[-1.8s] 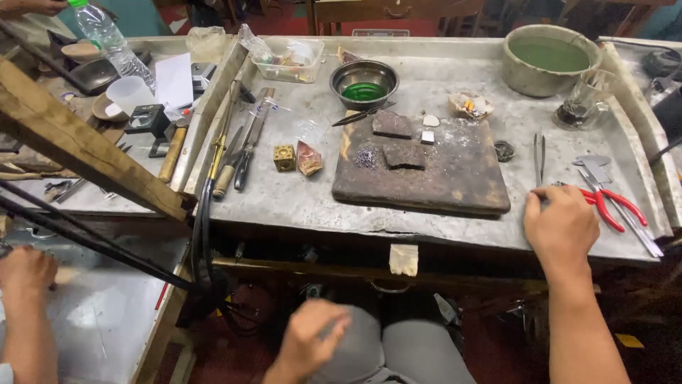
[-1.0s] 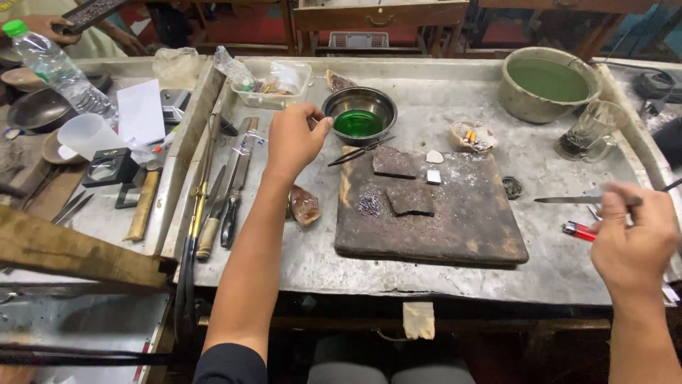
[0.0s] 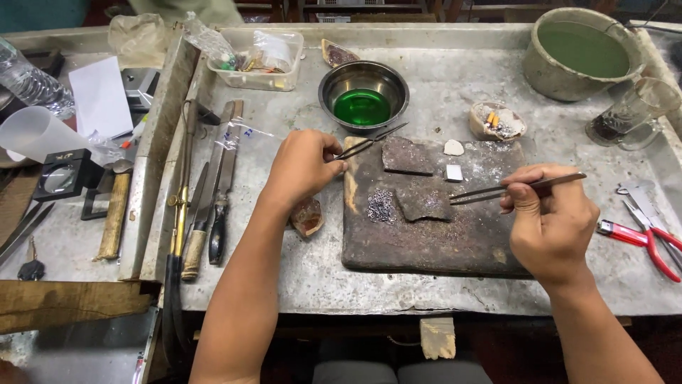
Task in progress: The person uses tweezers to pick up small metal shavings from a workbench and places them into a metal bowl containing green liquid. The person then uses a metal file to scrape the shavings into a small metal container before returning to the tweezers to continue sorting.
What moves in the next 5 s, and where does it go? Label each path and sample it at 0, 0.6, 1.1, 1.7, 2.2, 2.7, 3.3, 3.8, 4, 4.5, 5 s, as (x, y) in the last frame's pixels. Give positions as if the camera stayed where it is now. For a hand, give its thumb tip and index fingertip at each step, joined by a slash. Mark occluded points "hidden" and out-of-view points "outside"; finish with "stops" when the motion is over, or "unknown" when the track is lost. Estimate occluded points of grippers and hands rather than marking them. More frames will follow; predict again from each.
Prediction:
long steel tweezers: (518, 188) (493, 183) (457, 173) (444, 180) (448, 178) (458, 174) (475, 177) (518, 175) (526, 152) (503, 130) (467, 144)
metal bowl with green liquid: (363, 96) (363, 96) (363, 96) (363, 97) (356, 102) (355, 101) (365, 92) (400, 131) (394, 131) (311, 121) (303, 141)
left hand: (345, 166)/(343, 158) (348, 179)/(334, 185) (320, 113)/(315, 121) (334, 109)/(316, 104) (319, 119)/(308, 108) (324, 121)/(310, 103) (320, 114)/(319, 88) (354, 134)/(359, 111) (347, 135)/(351, 113) (270, 138)/(271, 113) (258, 157)/(267, 136)
right hand: (518, 178)/(525, 183) (486, 187)/(511, 179) (456, 167)/(473, 164) (447, 175)/(460, 169) (451, 172)/(464, 168) (457, 169)/(475, 164) (479, 169)/(494, 164) (526, 164)/(546, 165) (529, 137)/(551, 143) (514, 112)/(535, 119) (466, 132)/(485, 133)

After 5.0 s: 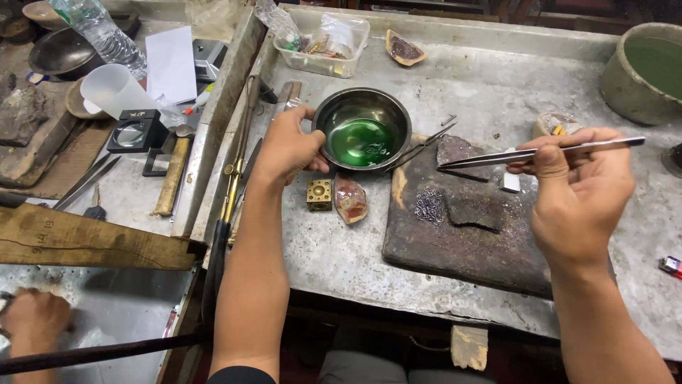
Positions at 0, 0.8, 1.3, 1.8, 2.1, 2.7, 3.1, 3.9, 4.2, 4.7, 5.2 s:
long steel tweezers: (541, 154) (530, 180) (513, 191) (511, 192) (507, 193) (517, 177) (456, 98) (505, 192) (506, 190) (491, 132) (502, 147)
left hand: (315, 140)/(325, 121) (278, 78)/(282, 91) (281, 80)/(282, 92) (284, 80)/(285, 95) (283, 79)/(286, 95) (282, 80)/(285, 94) (278, 79)/(279, 97) stops
right hand: (544, 140)/(566, 144) (527, 178)/(551, 174) (509, 188)/(533, 182) (505, 189)/(526, 182) (499, 187)/(519, 183) (508, 170)/(532, 169) (442, 92)/(461, 87) (501, 189)/(519, 183) (501, 184)/(518, 181) (484, 123)/(492, 124) (493, 147)/(509, 138)

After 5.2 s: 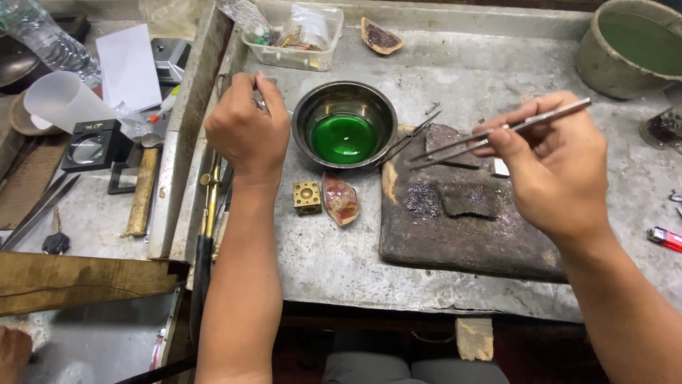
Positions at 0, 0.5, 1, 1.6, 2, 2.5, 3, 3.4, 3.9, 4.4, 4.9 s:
long steel tweezers: (500, 132) (499, 163) (499, 165) (458, 90) (513, 159) (497, 167) (485, 118) (502, 147) (498, 172) (484, 186) (492, 181)
right hand: (490, 132)/(506, 122) (492, 162)/(503, 154) (491, 164)/(506, 154) (455, 84)/(472, 78) (512, 155)/(524, 147) (492, 163)/(506, 155) (477, 109)/(495, 108) (499, 142)/(505, 136) (492, 171)/(507, 160) (479, 184)/(494, 175) (485, 175)/(497, 172)

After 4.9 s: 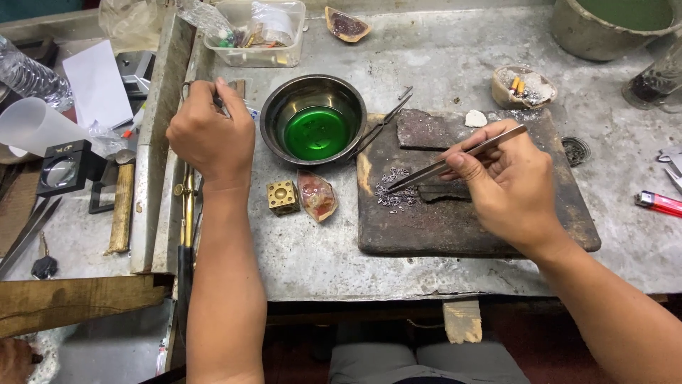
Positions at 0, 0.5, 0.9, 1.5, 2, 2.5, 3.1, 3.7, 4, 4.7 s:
long steel tweezers: (457, 159) (409, 83) (487, 150) (468, 175) (472, 161) (447, 156) (452, 176) (433, 109) (441, 112) (467, 167)
left hand: (215, 83)/(219, 97) (213, 82)/(218, 103) (217, 83)/(220, 100) (214, 89)/(218, 107) (213, 91)/(216, 107) (214, 91)/(218, 108) stops
right hand: (449, 153)/(462, 149) (399, 74)/(411, 74) (479, 152)/(489, 142) (463, 172)/(478, 164) (466, 158)/(490, 150) (448, 154)/(457, 146) (451, 170)/(466, 163) (414, 106)/(425, 109) (427, 110)/(436, 104) (457, 166)/(469, 157)

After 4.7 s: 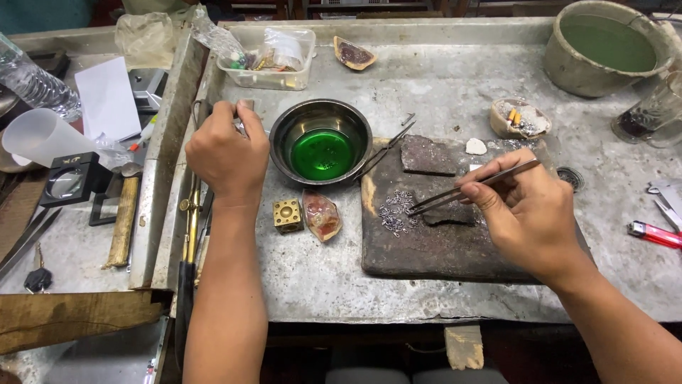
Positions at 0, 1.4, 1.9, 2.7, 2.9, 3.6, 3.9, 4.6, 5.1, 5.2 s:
long steel tweezers: (474, 187) (460, 186) (455, 193) (431, 118) (465, 175) (473, 205) (469, 202) (468, 153) (471, 218) (471, 222)
right hand: (465, 185)/(477, 177) (456, 186)/(464, 174) (453, 189)/(458, 183) (429, 118)/(435, 118) (453, 175)/(461, 167) (473, 203)/(486, 194) (468, 195)/(476, 192) (452, 154)/(466, 147) (474, 217)/(492, 210) (473, 221)/(490, 214)

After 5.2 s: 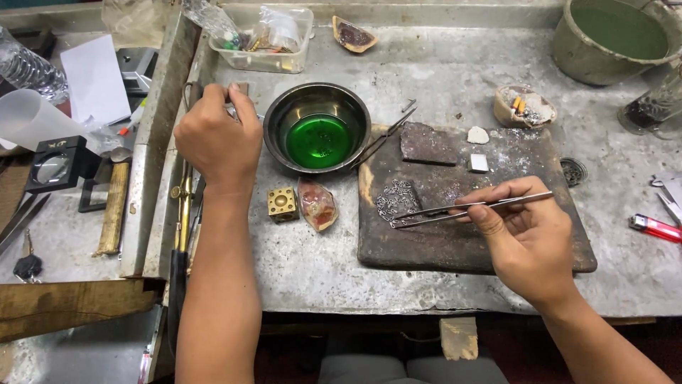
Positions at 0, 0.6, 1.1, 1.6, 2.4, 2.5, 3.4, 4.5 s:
long steel tweezers: (473, 209) (480, 192) (476, 193) (469, 216) (470, 211) (470, 216) (468, 139) (448, 129)
right hand: (475, 208)/(493, 202) (469, 188)/(486, 185) (469, 192)/(489, 186) (465, 217)/(487, 211) (466, 209)/(488, 205) (462, 214)/(485, 211) (441, 137)/(449, 137) (431, 122)/(436, 127)

